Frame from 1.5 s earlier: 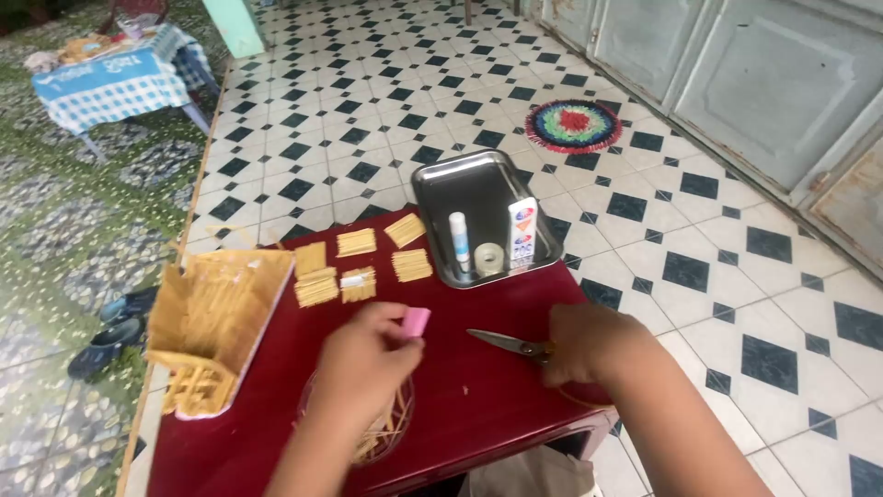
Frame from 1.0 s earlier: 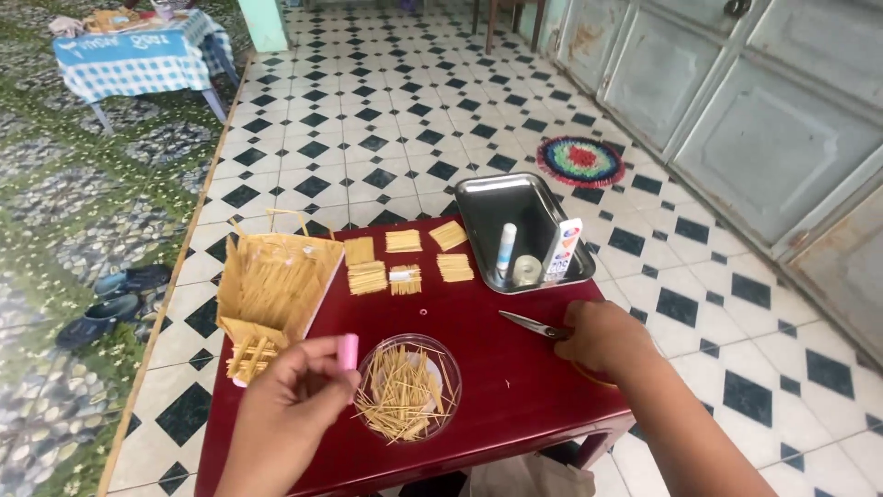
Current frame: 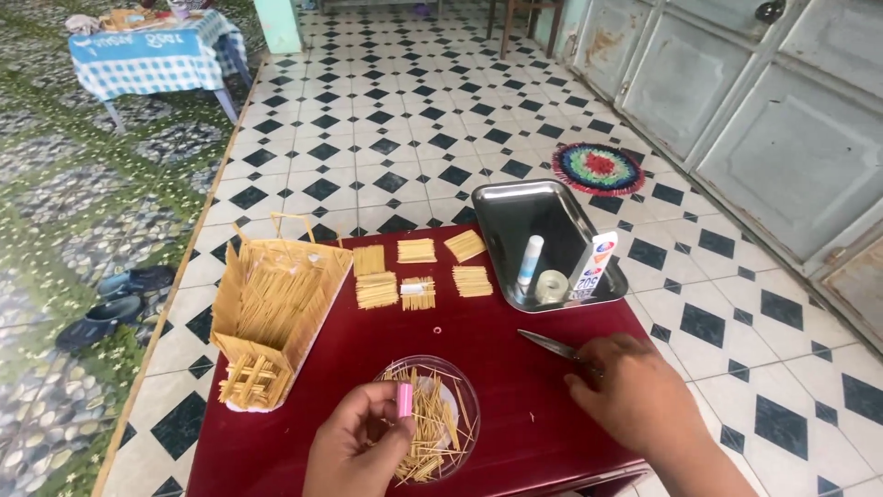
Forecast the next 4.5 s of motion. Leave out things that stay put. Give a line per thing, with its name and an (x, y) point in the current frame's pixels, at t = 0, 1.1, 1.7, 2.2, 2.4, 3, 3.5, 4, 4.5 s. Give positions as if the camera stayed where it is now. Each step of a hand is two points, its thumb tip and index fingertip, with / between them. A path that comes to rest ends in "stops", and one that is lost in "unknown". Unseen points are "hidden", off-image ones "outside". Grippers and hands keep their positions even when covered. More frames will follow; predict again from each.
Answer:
gold-handled scissors: (579, 356) (551, 232) (536, 218) (502, 231) stops
folded pink paper: (404, 400) (386, 384) (379, 380) (380, 381) (379, 380) (378, 374) (380, 371) (377, 371) (392, 379)
translucent purple protractor: (631, 395) (631, 395) (631, 395) (631, 395) (631, 395) (620, 375) (613, 342) (550, 284) (538, 290)
left hand: (417, 426)/(417, 395) (399, 409)/(391, 374) (394, 403)/(384, 367) (394, 402)/(384, 366) (392, 401)/(382, 365) (391, 400)/(386, 364) (391, 395)/(388, 361) (388, 395)/(385, 361) (400, 405)/(399, 371)
right hand: (570, 380)/(580, 367) (606, 268)/(625, 277) (535, 224)/(520, 218) (530, 248)/(513, 240) (528, 250)/(511, 240) (609, 404)/(633, 375) (604, 332)/(604, 345) (552, 276)/(552, 299) (587, 331)/(569, 331)

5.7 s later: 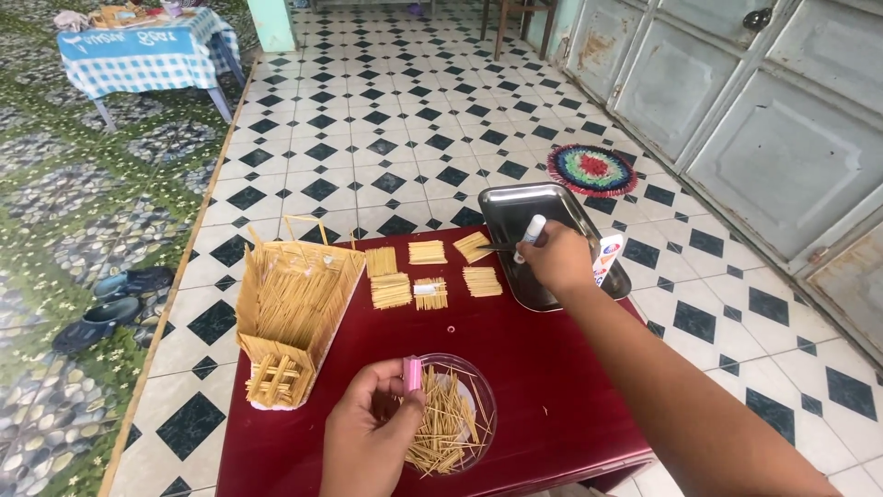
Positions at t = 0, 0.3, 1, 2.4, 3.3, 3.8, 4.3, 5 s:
folded pink paper: (413, 374) (414, 375) (415, 376) (413, 375) (469, 413) (568, 364) (527, 405) (516, 395)
left hand: (421, 400)/(418, 366) (422, 400)/(419, 368) (422, 401)/(419, 369) (422, 402)/(419, 372) (470, 445)/(470, 388) (373, 408)/(369, 393) (384, 442)/(375, 414) (396, 448)/(385, 412)
right hand: (520, 245)/(531, 245) (515, 253)/(524, 244) (520, 247)/(532, 241) (544, 288)/(548, 278) (467, 442)/(454, 395) (574, 345)/(560, 348) (508, 416)/(493, 402) (492, 401)/(492, 393)

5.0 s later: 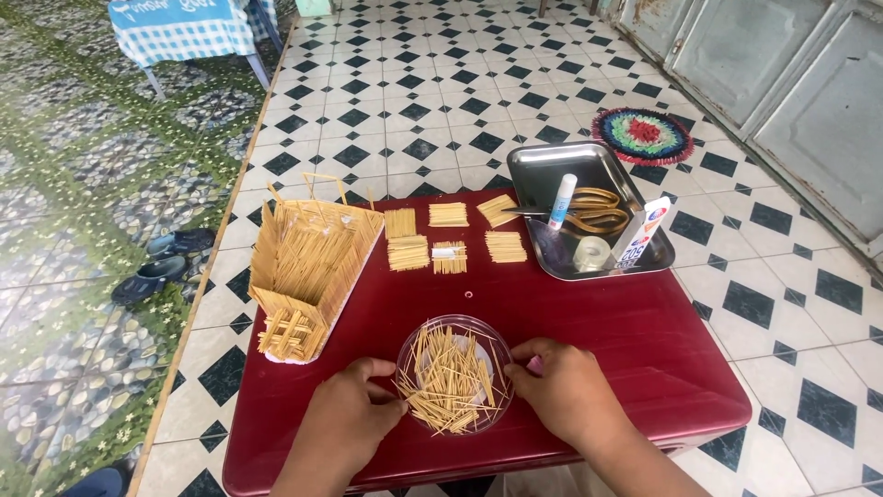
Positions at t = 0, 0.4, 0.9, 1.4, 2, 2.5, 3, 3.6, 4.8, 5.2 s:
folded pink paper: (534, 364) (544, 360) (577, 342) (572, 340) (519, 408) (515, 410) (513, 415) (517, 411) (512, 425) (511, 426)
left hand: (403, 408)/(395, 372) (420, 393)/(413, 373) (426, 355)/(431, 339) (389, 295)/(403, 286) (447, 390)/(468, 328) (479, 430)/(498, 341) (479, 440)/(500, 340) (475, 439)/(502, 341) (484, 451)/(520, 362) (486, 448)/(520, 361)
right hand: (507, 368)/(509, 361) (516, 363)/(515, 356) (552, 346)/(537, 338) (545, 345)/(528, 339) (472, 404)/(454, 370) (495, 398)/(497, 393) (486, 408)/(503, 399) (496, 398)/(508, 400) (495, 416)/(521, 423) (503, 418)/(519, 422)

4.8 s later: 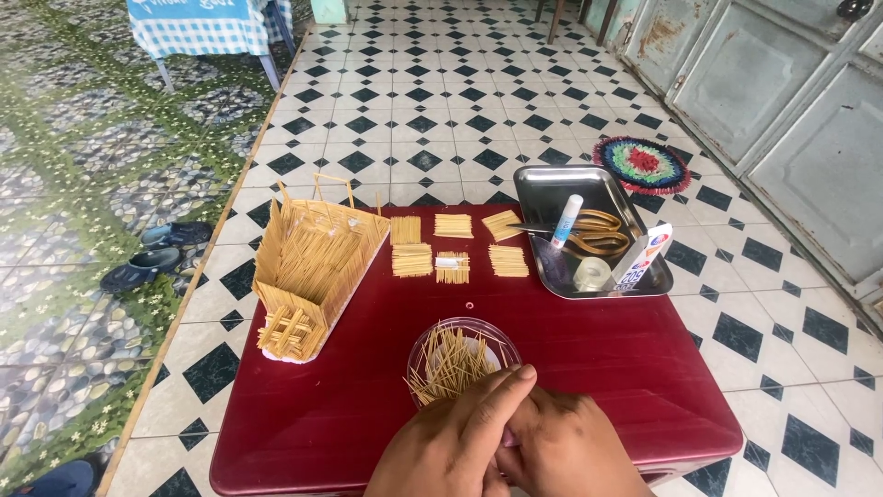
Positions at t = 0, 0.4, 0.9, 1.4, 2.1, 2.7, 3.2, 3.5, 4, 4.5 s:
folded pink paper: (509, 439) (507, 441) (505, 442) (504, 433) (514, 429) (572, 376) hidden hidden hidden (671, 338)
clear round dish of toothpicks: (464, 370) (464, 370) (464, 370) (464, 370) (464, 370) (464, 370) (469, 375) (523, 372) (589, 355) (598, 350)
left hand: (483, 462)/(525, 374) (485, 460)/(525, 374) (483, 457)/(524, 371) (486, 457)/(516, 359) (466, 443)/(479, 326) (394, 359)/(382, 306) (370, 350)/(368, 313) (378, 349)/(385, 321) (378, 351)/(390, 327) (385, 356)/(399, 332)
right hand: (492, 429)/(518, 438) (500, 432)/(516, 436) (499, 434)/(509, 434) (494, 426)/(505, 424) (496, 427)/(504, 426) (544, 374)/(537, 379) (538, 403)/(519, 396) (583, 394)/(573, 388) (668, 363)/(639, 374) (649, 338)/(635, 331)

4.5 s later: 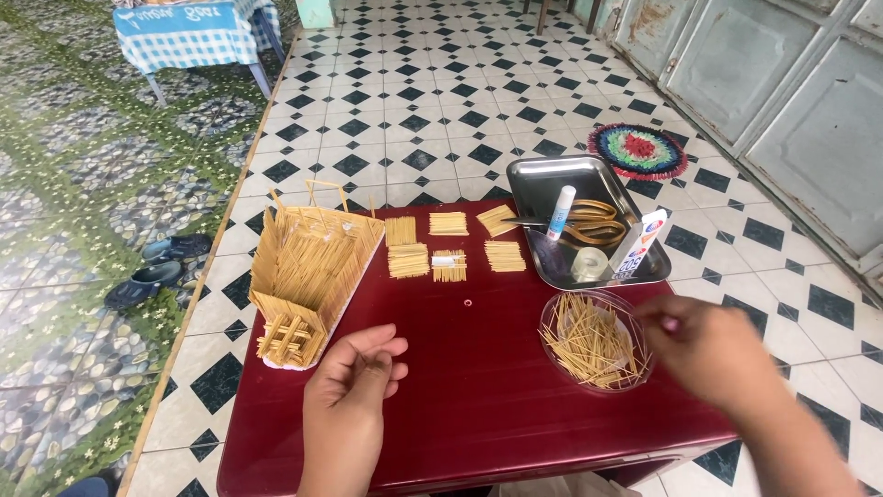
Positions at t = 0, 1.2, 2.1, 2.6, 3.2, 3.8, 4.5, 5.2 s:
folded pink paper: (669, 323) hidden hidden hidden hidden (675, 347) stops
peaked toothpick panel: (408, 261) (408, 261) (408, 261) (408, 261) (415, 251) (463, 383) (471, 383) (490, 376)
left hand: (383, 357)/(396, 332) (400, 373)/(416, 337) (407, 373)/(421, 344) (445, 287)/(404, 261) (427, 262)/(397, 229) (433, 353)/(479, 354) (476, 400)/(463, 358) (472, 386)/(470, 376)
right hand: (647, 325)/(634, 318) (649, 336)/(635, 327) (667, 322)/(665, 325) (639, 322)/(627, 310) (638, 319)/(627, 312) (513, 377)/(492, 350) (501, 390)/(487, 372) (507, 385)/(507, 368)

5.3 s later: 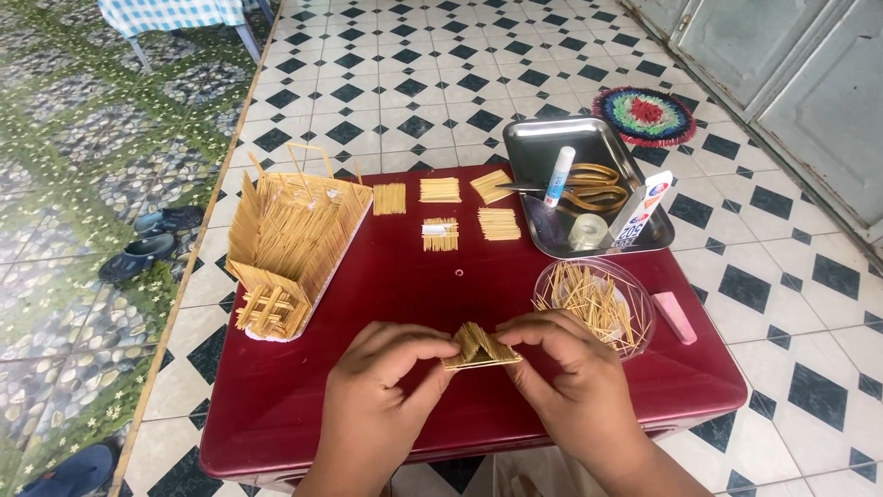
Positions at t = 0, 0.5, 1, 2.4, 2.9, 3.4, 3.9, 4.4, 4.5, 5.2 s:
peaked toothpick panel: (480, 348) (478, 346) (479, 340) (483, 344) (483, 345) (483, 345) (478, 338) (475, 338) (474, 338) (478, 330)
left hand: (457, 360)/(457, 351) (449, 357)/(448, 349) (449, 365)/(450, 340) (448, 350)/(452, 334) (444, 352)/(452, 337) (447, 350)/(453, 334) (454, 357)/(457, 335) (446, 352)/(445, 309) (442, 349)/(444, 306) (442, 358)/(453, 323)
right hand: (499, 355)/(498, 336) (502, 355)/(504, 339) (513, 353)/(514, 343) (513, 350)/(512, 330) (516, 349)/(513, 331) (513, 351)/(512, 334) (512, 344)/(506, 324) (513, 352)/(516, 292) (511, 357)/(514, 296) (509, 352)/(502, 326)

